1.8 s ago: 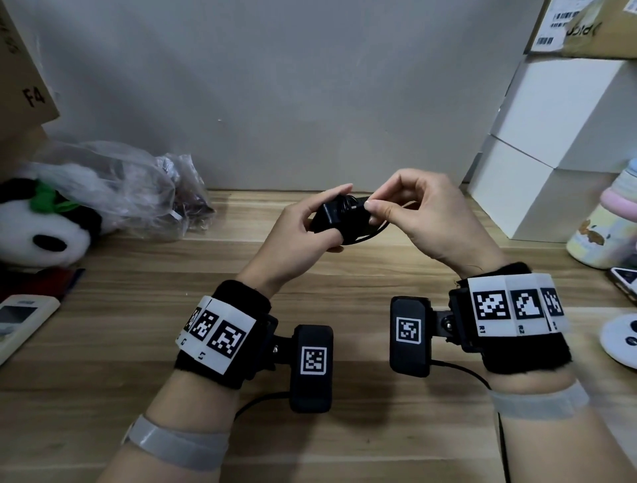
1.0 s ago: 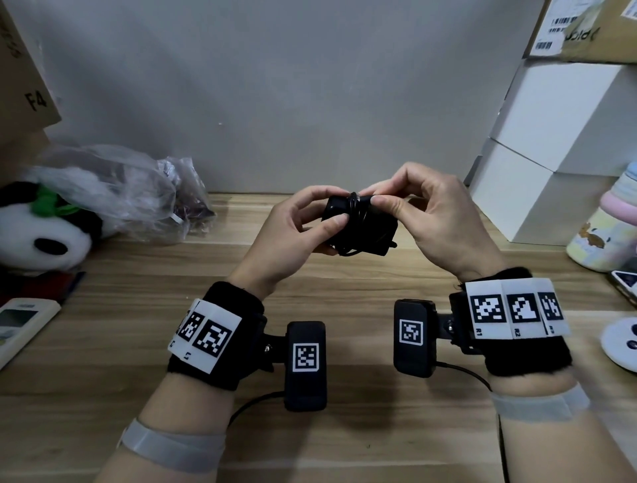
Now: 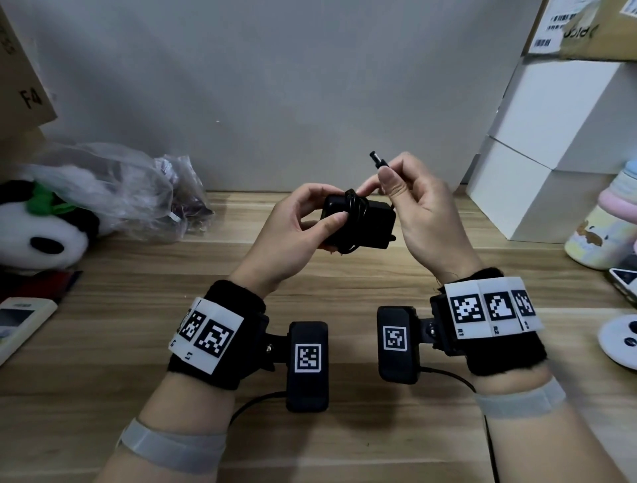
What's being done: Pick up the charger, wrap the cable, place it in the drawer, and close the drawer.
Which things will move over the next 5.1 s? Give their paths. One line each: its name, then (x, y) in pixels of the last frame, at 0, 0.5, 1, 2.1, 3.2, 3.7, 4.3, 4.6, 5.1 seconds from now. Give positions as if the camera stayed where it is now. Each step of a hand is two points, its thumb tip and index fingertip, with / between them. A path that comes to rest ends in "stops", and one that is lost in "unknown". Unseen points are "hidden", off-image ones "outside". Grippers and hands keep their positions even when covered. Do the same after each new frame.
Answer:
black charger with cable: (358, 221) (374, 245) (356, 228) (347, 225) (345, 231) (344, 232) (347, 236) (356, 247) (353, 245)
left hand: (342, 214)/(343, 197) (354, 227)/(365, 213) (340, 217)/(342, 201) (335, 217)/(339, 198) (334, 218)/(341, 198) (333, 214)/(339, 194) (335, 216)/(340, 202) (344, 225)/(350, 213) (342, 223)/(348, 212)
right hand: (380, 166)/(373, 189) (369, 175)/(378, 205) (371, 185)/(366, 186) (359, 194)/(352, 191) (356, 210)/(350, 204) (357, 209)/(344, 201) (360, 210)/(350, 210) (369, 221)/(366, 227) (356, 218)/(356, 222)

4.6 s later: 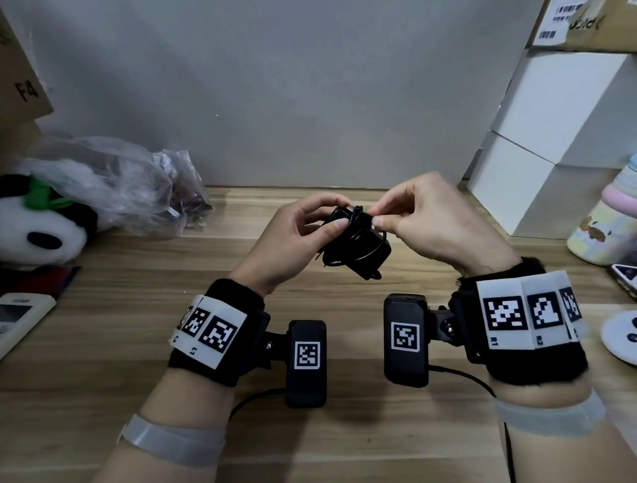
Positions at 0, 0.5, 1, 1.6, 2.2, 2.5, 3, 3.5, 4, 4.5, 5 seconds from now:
black charger with cable: (356, 242) (353, 239) (360, 246) (365, 239) (378, 259) (360, 259) (344, 256) (350, 253) (366, 269) (462, 349) hidden
left hand: (344, 220)/(351, 207) (342, 217)/(348, 206) (349, 224)/(357, 211) (353, 220)/(356, 209) (366, 244)/(375, 223) (367, 246)/(364, 219) (356, 241)/(360, 227) (353, 229)/(361, 216) (374, 236)/(379, 230) (442, 307)/(469, 295) unknown
right hand: (370, 215)/(366, 221) (357, 212)/(356, 217) (364, 217)/(367, 225) (369, 218)/(365, 211) (357, 204)/(354, 204) (363, 220)/(368, 227) (355, 221)/(357, 238) (367, 199)/(361, 206) (386, 209)/(387, 219) (455, 263)/(443, 272) unknown

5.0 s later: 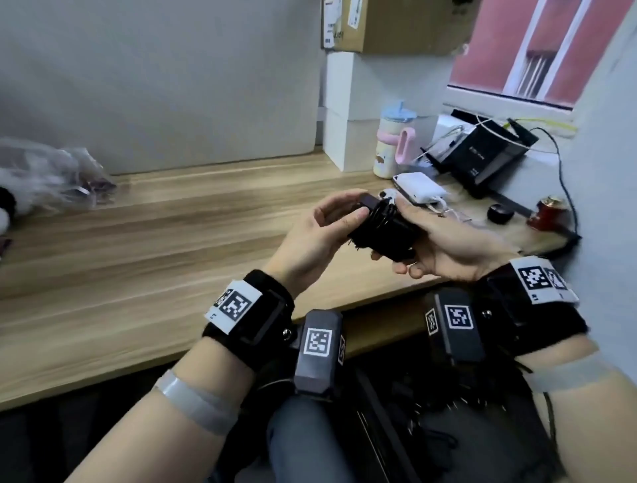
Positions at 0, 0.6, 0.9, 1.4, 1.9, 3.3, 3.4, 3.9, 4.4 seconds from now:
black charger with cable: (386, 228) (475, 371) (480, 417) (473, 417) (487, 440) hidden hidden hidden hidden
wooden drawer with white handle: hidden outside outside outside outside (433, 362) (430, 358) (416, 342) (413, 335)
left hand: (360, 212)/(367, 197) (460, 368)/(453, 351) (428, 381)/(436, 379) (424, 393)/(433, 393) (451, 406)/(458, 412) (373, 372)/(379, 389) (371, 369)/(380, 384) (360, 370)/(368, 367) (360, 374)/(364, 364)
right hand: (392, 194)/(358, 227) (472, 358)/(463, 356) (488, 410)/(490, 417) (484, 413)/(489, 420) (555, 442)/(587, 463) (443, 347)/(446, 345) (441, 346)/(447, 341) (429, 344)/(436, 331) (428, 342)/(432, 328)

